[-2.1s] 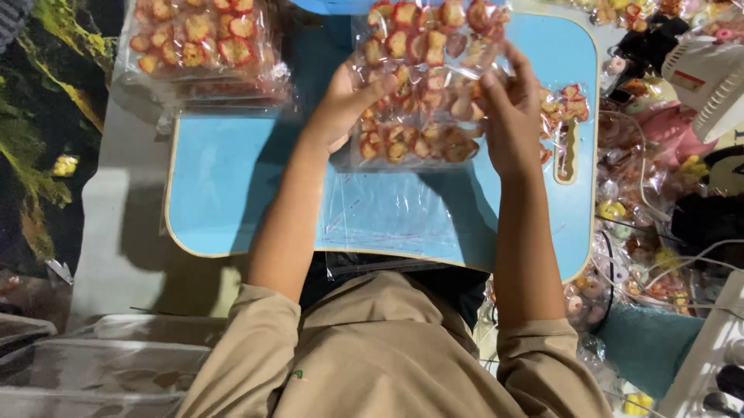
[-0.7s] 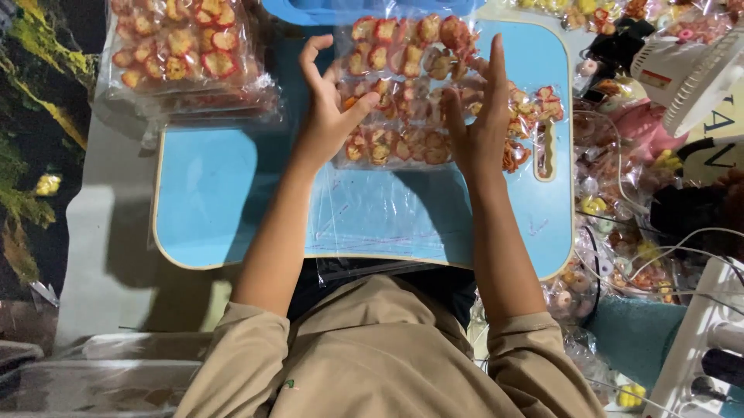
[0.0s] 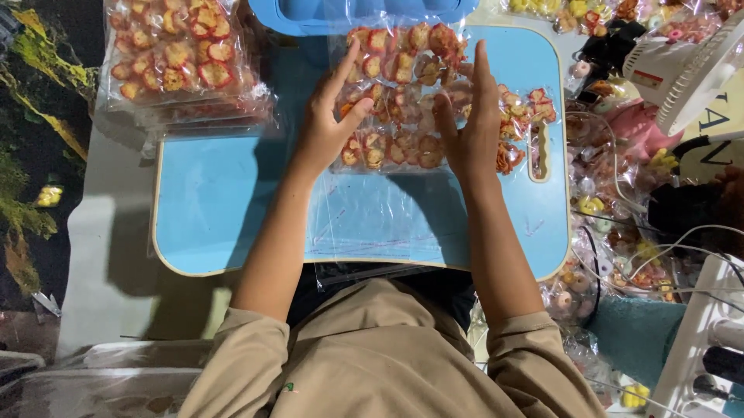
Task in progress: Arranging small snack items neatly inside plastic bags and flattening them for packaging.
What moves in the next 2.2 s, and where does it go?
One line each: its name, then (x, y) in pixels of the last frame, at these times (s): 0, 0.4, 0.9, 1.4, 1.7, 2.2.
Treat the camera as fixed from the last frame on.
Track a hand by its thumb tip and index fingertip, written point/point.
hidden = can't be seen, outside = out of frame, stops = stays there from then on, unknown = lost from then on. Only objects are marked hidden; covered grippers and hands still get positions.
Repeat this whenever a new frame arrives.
left hand: (371, 99)/(355, 47) (371, 99)/(355, 46) (370, 100)/(358, 52) (365, 100)/(335, 48) (370, 112)/(347, 57) (370, 119)/(360, 78)
right hand: (441, 94)/(482, 52) (441, 95)/(485, 51) (442, 91)/(501, 55) (436, 94)/(436, 84) (448, 94)/(450, 85) (427, 110)/(435, 75)

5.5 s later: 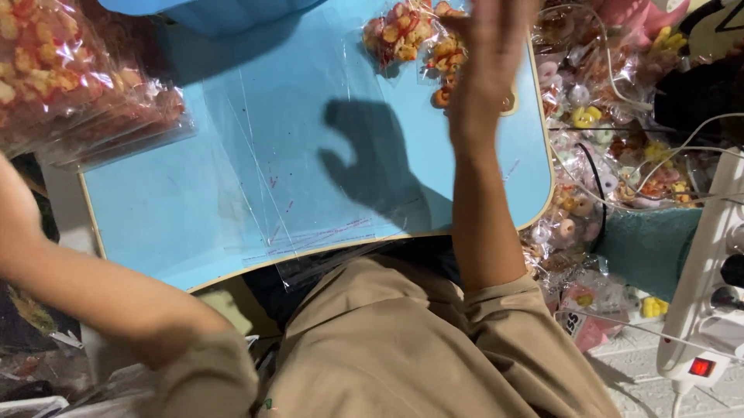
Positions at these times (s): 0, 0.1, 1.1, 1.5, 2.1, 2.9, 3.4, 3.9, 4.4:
small packet of orange-brown snacks: hidden hidden (580, 94) (590, 50) (395, 109) stops
small packet of orange-brown snacks: hidden hidden hidden hidden hidden (596, 96) (607, 71) (366, 70) (352, 80)
right hand: (481, 8)/outside (559, 22)/outside (581, 97)/(598, 92) (607, 44)/(603, 33) (515, 110)/(538, 85) (592, 90)/(614, 84) (625, 60)/(641, 57) (541, 88)/(531, 99) (509, 99)/(549, 86)

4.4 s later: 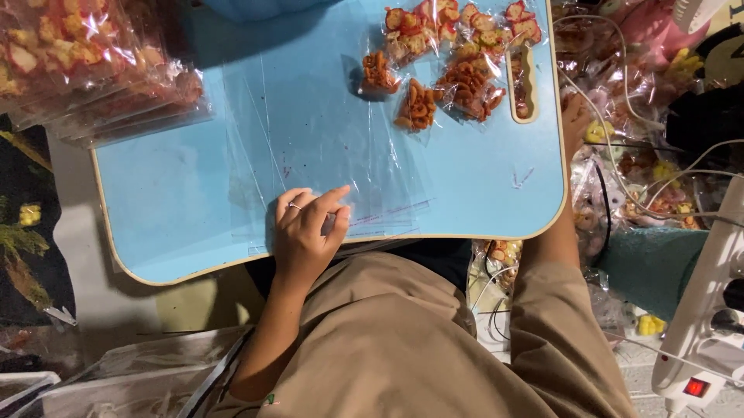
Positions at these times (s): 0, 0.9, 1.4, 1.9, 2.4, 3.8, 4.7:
small packet of orange-brown snacks: hidden (672, 83) (697, 43) (455, 146) stops
left hand: (346, 207)/(347, 190) (343, 207)/(344, 192) (342, 208)/(343, 193) (342, 206)/(344, 191) (344, 205)/(347, 188) (335, 203)/(338, 193) (330, 205)/(336, 194)
right hand: (527, 106)/(568, 96) (654, 76)/(676, 70) (675, 35)/(692, 27) (636, 22)/(635, 4) (560, 80)/(557, 72) (585, 74)/(585, 69) (592, 54)/(607, 40)

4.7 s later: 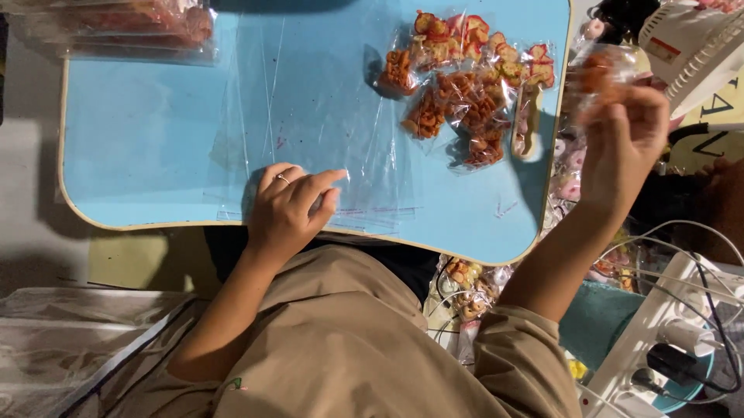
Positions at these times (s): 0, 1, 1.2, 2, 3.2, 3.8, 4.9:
small packet of orange-brown snacks: (604, 77) (489, 101) stops
small packet of orange-brown snacks: hidden hidden hidden hidden hidden (605, 145) (484, 54)
right hand: (602, 109)/(619, 100) (567, 139)/(573, 125) (560, 128)/(578, 127) (590, 130)/(636, 136) (587, 124)/(624, 113) (638, 127)/(639, 126) (510, 97)/(514, 76)

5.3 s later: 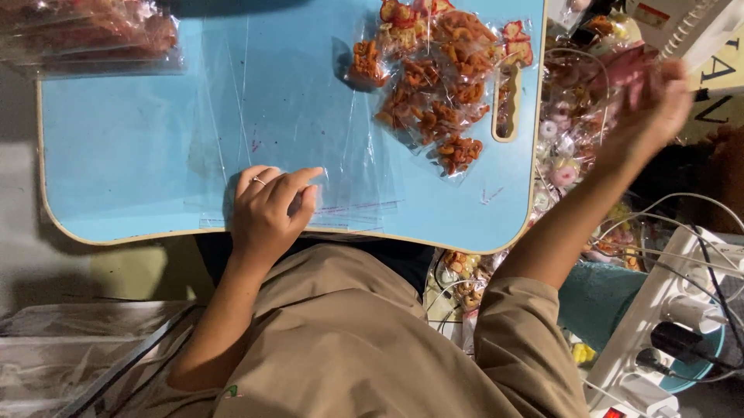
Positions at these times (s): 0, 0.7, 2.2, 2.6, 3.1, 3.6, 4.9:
small packet of orange-brown snacks: (366, 63) (366, 63) (366, 63) (366, 63) (366, 63) (366, 63) outside
small packet of orange-brown snacks: hidden hidden hidden (592, 158) (551, 146) (520, 157) (482, 184)
left hand: (307, 182)/(316, 172) (310, 184)/(315, 171) (320, 184)/(322, 169) (311, 226)/(325, 195) (297, 233)/(309, 219) (307, 219)/(323, 194) outside
right hand: (676, 78)/(653, 70) (572, 123)/(600, 116) (524, 135)/(540, 121) (584, 153)/(612, 151) (538, 151)/(560, 142) (500, 155)/(523, 137) (539, 197)/(530, 165)

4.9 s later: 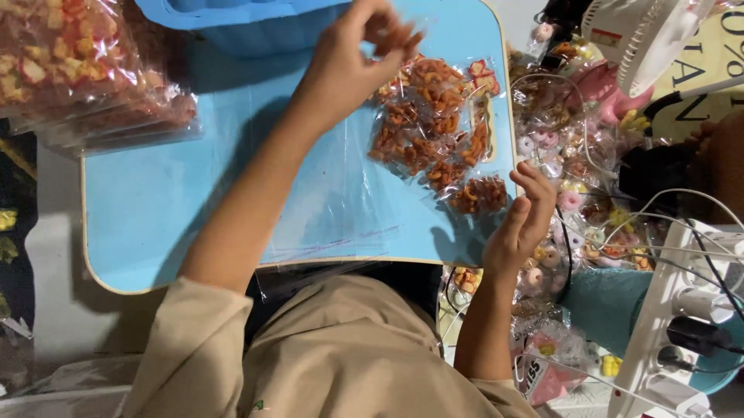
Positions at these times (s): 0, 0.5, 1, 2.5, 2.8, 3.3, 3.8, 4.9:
small packet of orange-brown snacks: (388, 143) (388, 143) (388, 143) (339, 117) (331, 114) (328, 108) (332, 110) (335, 115)
small packet of orange-brown snacks: (399, 37) (439, 36) (403, 42) stops
left hand: (417, 52)/(395, 37) (446, 27)/(440, 7) unknown
right hand: (525, 200)/(514, 175) (510, 194)/(504, 172) (446, 170)/(444, 144) (325, 112)/(330, 98) (323, 118)/(329, 102) (319, 121)/(324, 103) (321, 116)/(322, 104) (336, 109)/(330, 103)

